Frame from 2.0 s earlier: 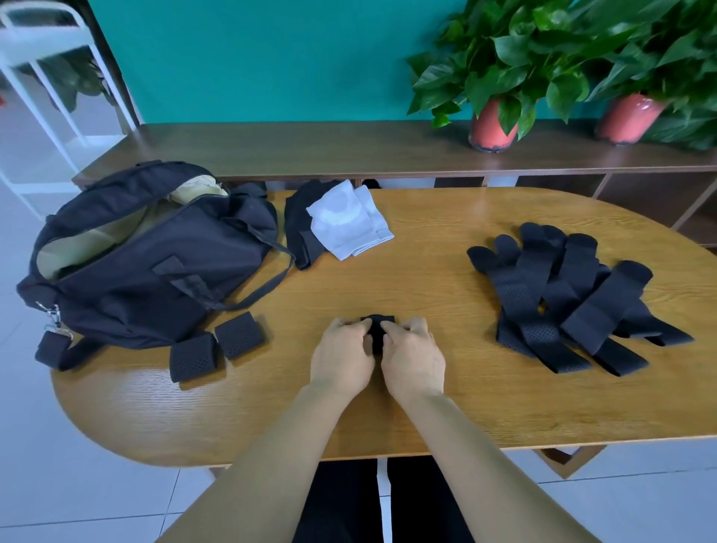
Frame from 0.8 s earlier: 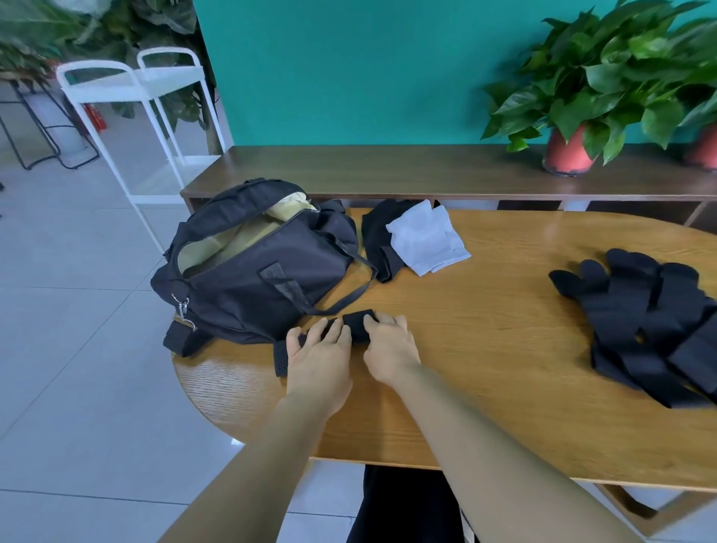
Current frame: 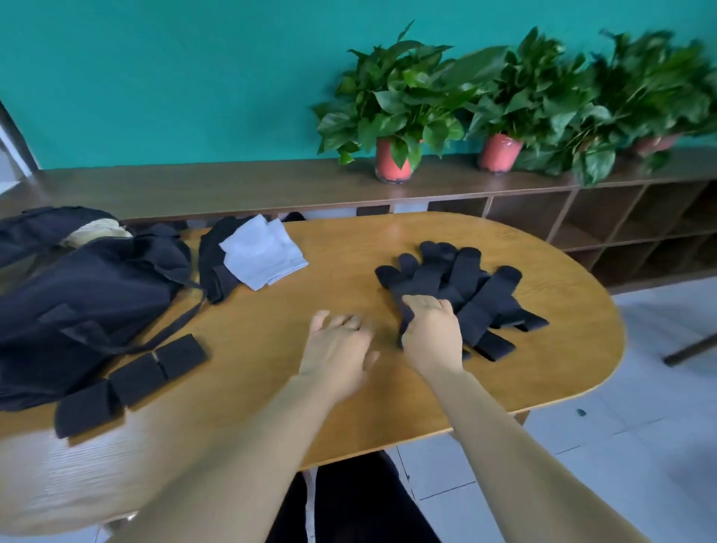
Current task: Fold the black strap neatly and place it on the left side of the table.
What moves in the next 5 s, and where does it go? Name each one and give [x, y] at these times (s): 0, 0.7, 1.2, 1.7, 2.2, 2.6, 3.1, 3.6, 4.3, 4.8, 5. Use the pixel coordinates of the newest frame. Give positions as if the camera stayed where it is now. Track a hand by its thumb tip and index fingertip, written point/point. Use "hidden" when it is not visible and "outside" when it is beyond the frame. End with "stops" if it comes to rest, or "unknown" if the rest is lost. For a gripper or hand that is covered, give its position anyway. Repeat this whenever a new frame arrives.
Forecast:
black strap: [401, 293] [408, 301] [384, 308] [337, 336] [332, 337] [321, 350] [306, 361] [307, 351] [314, 347] stops
left hand: [378, 342]/[374, 324] [398, 322]/[413, 321] [352, 350]/[365, 347] [317, 399]/[329, 387] [326, 396]/[332, 389] [317, 413]/[320, 409] [288, 417]/[310, 395] [303, 386]/[303, 387] [310, 377]/[296, 390] [314, 376]/[316, 351] [325, 397]/[320, 361]
right hand: [419, 325]/[409, 293] [457, 329]/[444, 308] [399, 339]/[393, 319] [410, 330]/[391, 303] [347, 372]/[330, 370] [340, 343]/[323, 330] [336, 341]/[302, 315] [331, 391]/[322, 363] [336, 370]/[338, 369] [336, 368]/[341, 356] [337, 374]/[334, 359]

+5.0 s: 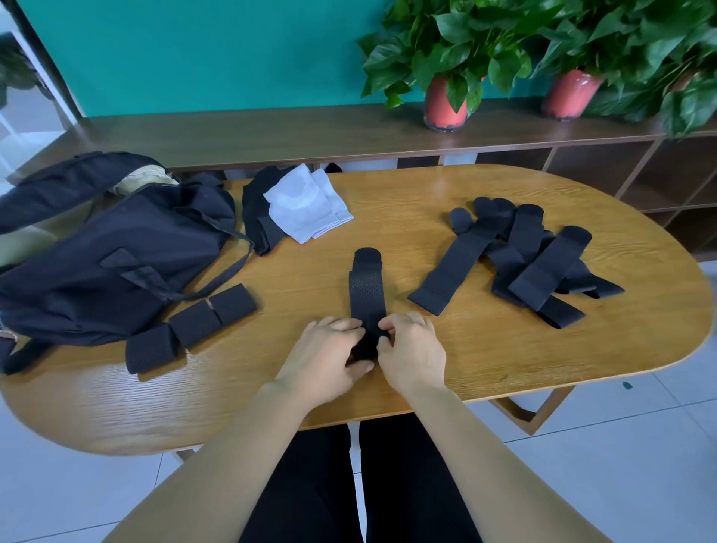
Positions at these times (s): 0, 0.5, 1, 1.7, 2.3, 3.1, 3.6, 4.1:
black strap: [367, 302] [356, 298] [344, 296] [341, 291] [339, 302] [336, 299] [338, 311] [344, 317]
left hand: [375, 354]/[369, 318] [357, 334]/[355, 316] [348, 320]/[335, 303] [360, 331]/[354, 303] [331, 326]/[330, 314] [329, 310]/[320, 327] [331, 341]/[334, 304] [331, 327]/[335, 309]
right hand: [387, 332]/[383, 316] [377, 332]/[369, 326] [369, 316]/[376, 311] [366, 327]/[366, 329] [363, 313]/[361, 317] [361, 305]/[368, 315] [371, 339]/[354, 314] [362, 339]/[348, 318]

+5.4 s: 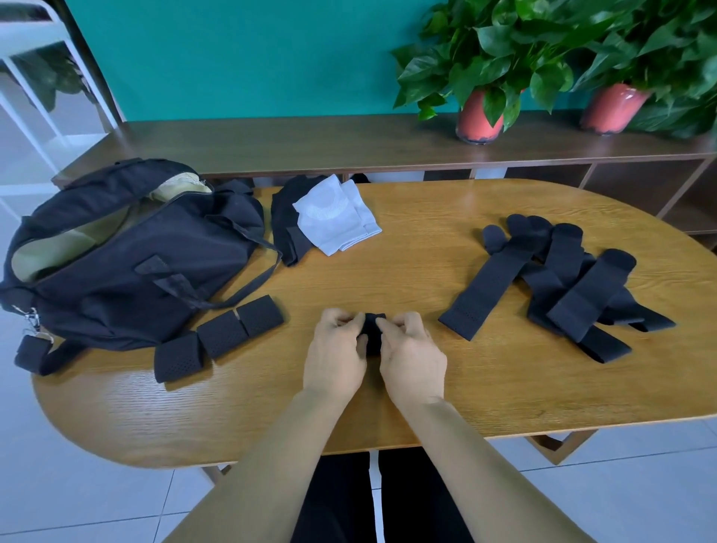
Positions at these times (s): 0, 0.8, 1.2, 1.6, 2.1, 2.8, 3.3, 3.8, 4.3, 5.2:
black strap: [373, 333] [318, 332] [182, 338] [189, 345] [189, 350] [182, 349] stops
black strap: [491, 283] [491, 283] [491, 283] [491, 283] [491, 283] [491, 283] [491, 283] [490, 282] [431, 302] [406, 317]
left hand: [364, 329]/[361, 306] [300, 340]/[302, 311] [158, 349]/[156, 323] [166, 361]/[172, 336] [177, 376]/[154, 330] [229, 344]/[208, 299] [363, 324]/[364, 282] [476, 331]/[475, 304] [431, 359]/[420, 352] [400, 387]/[400, 379]
right hand: [384, 345]/[377, 330] [337, 331]/[322, 311] [200, 330]/[185, 310] [209, 337]/[192, 320] [203, 345]/[186, 323] [243, 342]/[223, 299] [404, 318]/[388, 275] [533, 313]/[540, 276] [520, 311]/[531, 283] [425, 340]/[407, 316]

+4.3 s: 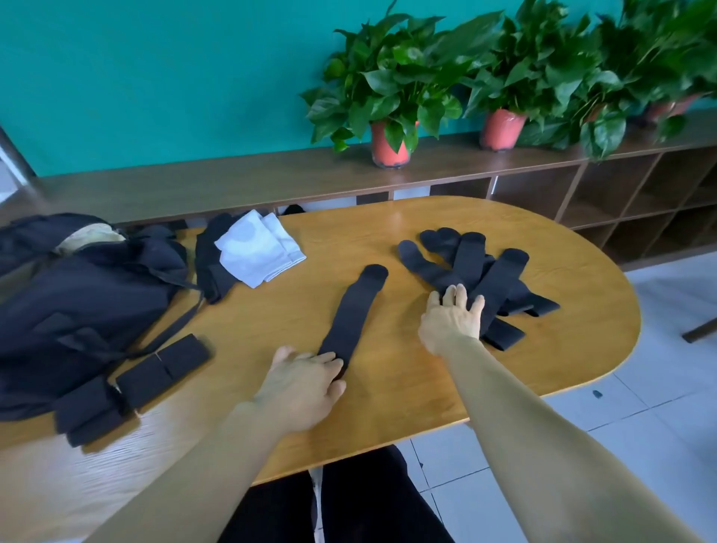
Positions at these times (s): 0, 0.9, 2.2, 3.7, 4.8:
black strap: [351, 319] [330, 337] [315, 342] [308, 332] [304, 330]
left hand: [346, 374]/[341, 368] [319, 406]/[322, 398] [298, 423]/[319, 363] [298, 389]/[312, 366] [290, 365]/[288, 379]
right hand: [431, 315]/[438, 289] [344, 356]/[328, 336] [362, 379]/[320, 340] [336, 377]/[333, 366] [320, 367]/[325, 362]

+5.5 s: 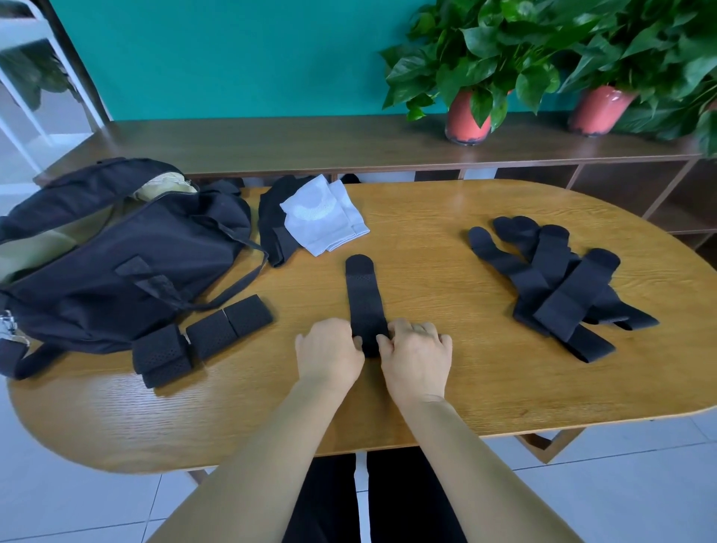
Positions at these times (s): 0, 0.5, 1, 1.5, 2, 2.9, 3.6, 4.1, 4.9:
black strap: [365, 306] [363, 312] [362, 321] [360, 316] [356, 310] [362, 322] [362, 325] [360, 327] [264, 309]
left hand: [359, 327]/[353, 340] [363, 362]/[371, 325] [347, 341]/[344, 348] [346, 329]/[344, 347] [360, 344]/[362, 320] [345, 326]/[341, 342] [344, 320]/[339, 341] [343, 317]/[335, 333] [233, 329]/[238, 298]
right hand: [382, 345]/[392, 342] [384, 361]/[379, 352] [376, 343]/[384, 329] [372, 357]/[378, 356] [382, 355]/[376, 341] [379, 321]/[381, 334] [382, 318]/[384, 335] [382, 314]/[389, 330] [282, 302]/[284, 298]

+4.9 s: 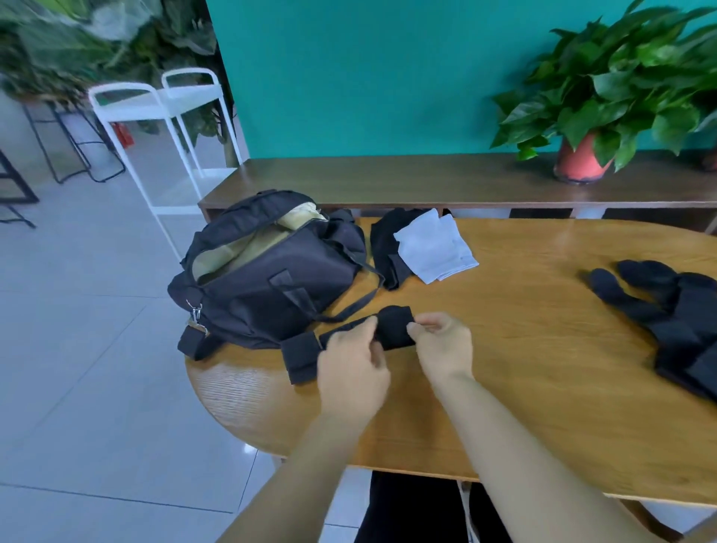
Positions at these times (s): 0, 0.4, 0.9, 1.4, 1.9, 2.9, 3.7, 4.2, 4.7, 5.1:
black strap: [393, 327] [336, 335] [347, 337] [334, 335] stops
black strap: outside outside outside outside outside [669, 355] [597, 370] [532, 358] [525, 361] [523, 359]
left hand: [372, 341]/[375, 314] [289, 337]/[296, 316] [312, 349]/[323, 324] [491, 349]/[505, 345] outside/[707, 356] [581, 370]/[582, 349] [579, 422]/[591, 402] [521, 427]/[527, 416] [533, 416]/[537, 398] [531, 410]/[536, 392]
right hand: [411, 322]/[412, 318] [357, 314]/[352, 314] [372, 318]/[374, 322] [582, 349]/[578, 346] outside outside [617, 412]/[605, 404] [542, 372]/[529, 359] [528, 342]/[509, 321] [524, 337]/[504, 313]

